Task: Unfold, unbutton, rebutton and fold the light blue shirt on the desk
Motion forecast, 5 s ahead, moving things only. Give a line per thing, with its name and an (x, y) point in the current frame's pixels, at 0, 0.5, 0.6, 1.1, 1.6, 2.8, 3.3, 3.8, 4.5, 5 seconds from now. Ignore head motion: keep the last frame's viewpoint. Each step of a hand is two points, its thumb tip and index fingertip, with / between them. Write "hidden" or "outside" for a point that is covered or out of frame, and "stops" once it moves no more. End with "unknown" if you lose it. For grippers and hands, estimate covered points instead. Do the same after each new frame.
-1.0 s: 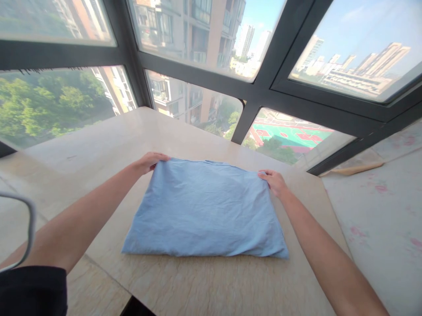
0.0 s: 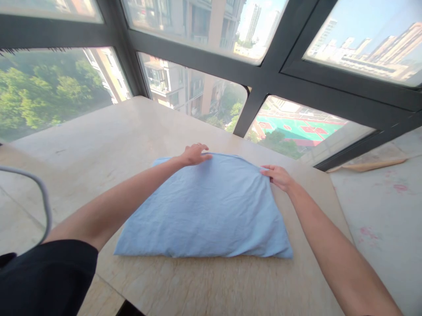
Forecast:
light blue shirt: (210, 208) (210, 209) (210, 209) (209, 208) (210, 206) (210, 205) (210, 201) (202, 201) (205, 201) (200, 200)
left hand: (211, 156)/(208, 151) (209, 157)/(207, 158) (208, 157)/(205, 158) (206, 154)/(204, 155) (206, 147)/(203, 148) (205, 160)/(200, 151) (207, 160)/(195, 148) (232, 184)/(221, 172) (166, 210)/(154, 198) unknown
right hand: (260, 171)/(261, 167) (249, 168)/(246, 164) (247, 169)/(244, 167) (250, 162)/(247, 164) (249, 163)/(246, 164) (244, 171)/(247, 164) (246, 170)/(245, 165) (220, 208)/(223, 187) (254, 237)/(255, 214) (284, 254)/(284, 240)

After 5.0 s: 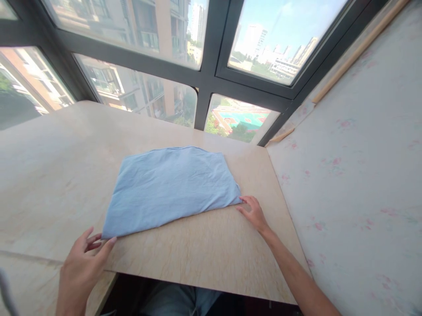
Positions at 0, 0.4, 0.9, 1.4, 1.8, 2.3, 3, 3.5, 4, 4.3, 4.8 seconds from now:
light blue shirt: (171, 187) (175, 186) (178, 186) (180, 184) (182, 185) (183, 185) (185, 188) (185, 188) (186, 189) (188, 190) (189, 190)
right hand: (238, 205)/(238, 198) (241, 201)/(242, 203) (246, 202)/(244, 202) (189, 197)/(192, 183) (208, 194)/(212, 181) (220, 184)/(224, 175) (205, 165)/(210, 158) (215, 164)/(221, 157) (176, 157)/(180, 146) (175, 159)/(180, 152) (180, 158)/(185, 151)

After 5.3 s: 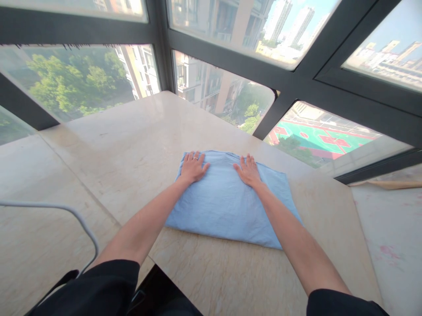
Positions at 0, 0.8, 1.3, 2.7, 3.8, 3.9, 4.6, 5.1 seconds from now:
light blue shirt: (231, 200) (233, 212) (238, 239) (237, 241) (247, 260) (250, 263) (264, 271) (278, 275)
left hand: (209, 164)/(204, 154) (209, 174)/(205, 161) (212, 191)/(209, 176) (143, 276)/(138, 275) (193, 244)/(192, 226) (206, 250)/(206, 228) (221, 291)/(230, 259) (211, 289)/(238, 279)
right hand: (234, 164)/(242, 157) (239, 173)/(247, 166) (247, 194)/(255, 185) (248, 197)/(253, 187) (226, 187)/(228, 183) (214, 183)/(219, 179) (229, 190)/(233, 183) (259, 187)/(266, 184)

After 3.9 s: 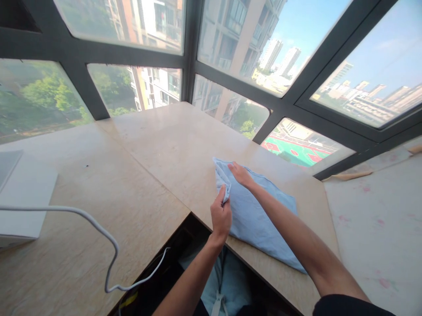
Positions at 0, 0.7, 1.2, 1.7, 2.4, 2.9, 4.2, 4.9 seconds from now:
light blue shirt: (254, 211) (263, 215) (272, 209) (286, 207) (277, 213) (274, 213) stops
left hand: (228, 197)/(228, 185) (235, 228)/(242, 204) (233, 214)/(250, 202) (264, 217)/(291, 206) (286, 251)/(295, 243) (281, 257)/(288, 250) (293, 273)/(293, 246) (293, 280)/(293, 247)
right hand: (229, 165)/(230, 166) (238, 171)/(241, 167) (259, 166)/(264, 165) (283, 170)/(284, 170) (291, 196)/(293, 195) (289, 201)/(291, 200) (289, 202)/(289, 201) (285, 196)/(289, 203)

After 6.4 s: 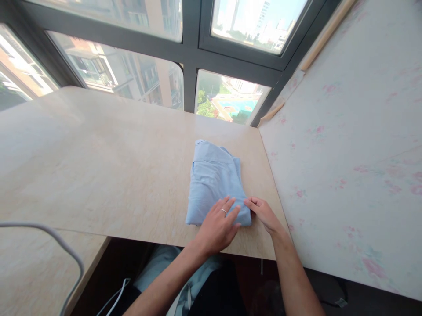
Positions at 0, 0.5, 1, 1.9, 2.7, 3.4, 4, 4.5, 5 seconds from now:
light blue shirt: (216, 182) (219, 186) (218, 188) stops
left hand: (236, 224)/(239, 207) (192, 194)/(193, 196) (198, 200)/(197, 194) (191, 216)/(196, 209) (193, 212)/(196, 214) (194, 223)/(199, 217) (206, 216)/(211, 218) (203, 218)/(206, 221) (193, 228)/(195, 225)
right hand: (244, 199)/(245, 207) (249, 198)/(248, 202) (226, 165)/(226, 160) (196, 143)/(206, 147) (200, 142)/(208, 148) (200, 142)/(208, 148) (205, 141)/(207, 146) stops

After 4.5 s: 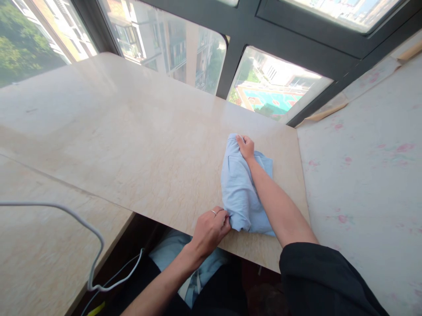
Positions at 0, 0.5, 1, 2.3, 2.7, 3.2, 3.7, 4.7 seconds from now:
left hand: (225, 216)/(227, 219) (215, 224)/(216, 221) (222, 222)/(225, 220) (213, 225)/(213, 232) (217, 226)/(218, 215) (217, 220)/(219, 223) (215, 224)/(214, 233) (209, 225)/(230, 205)

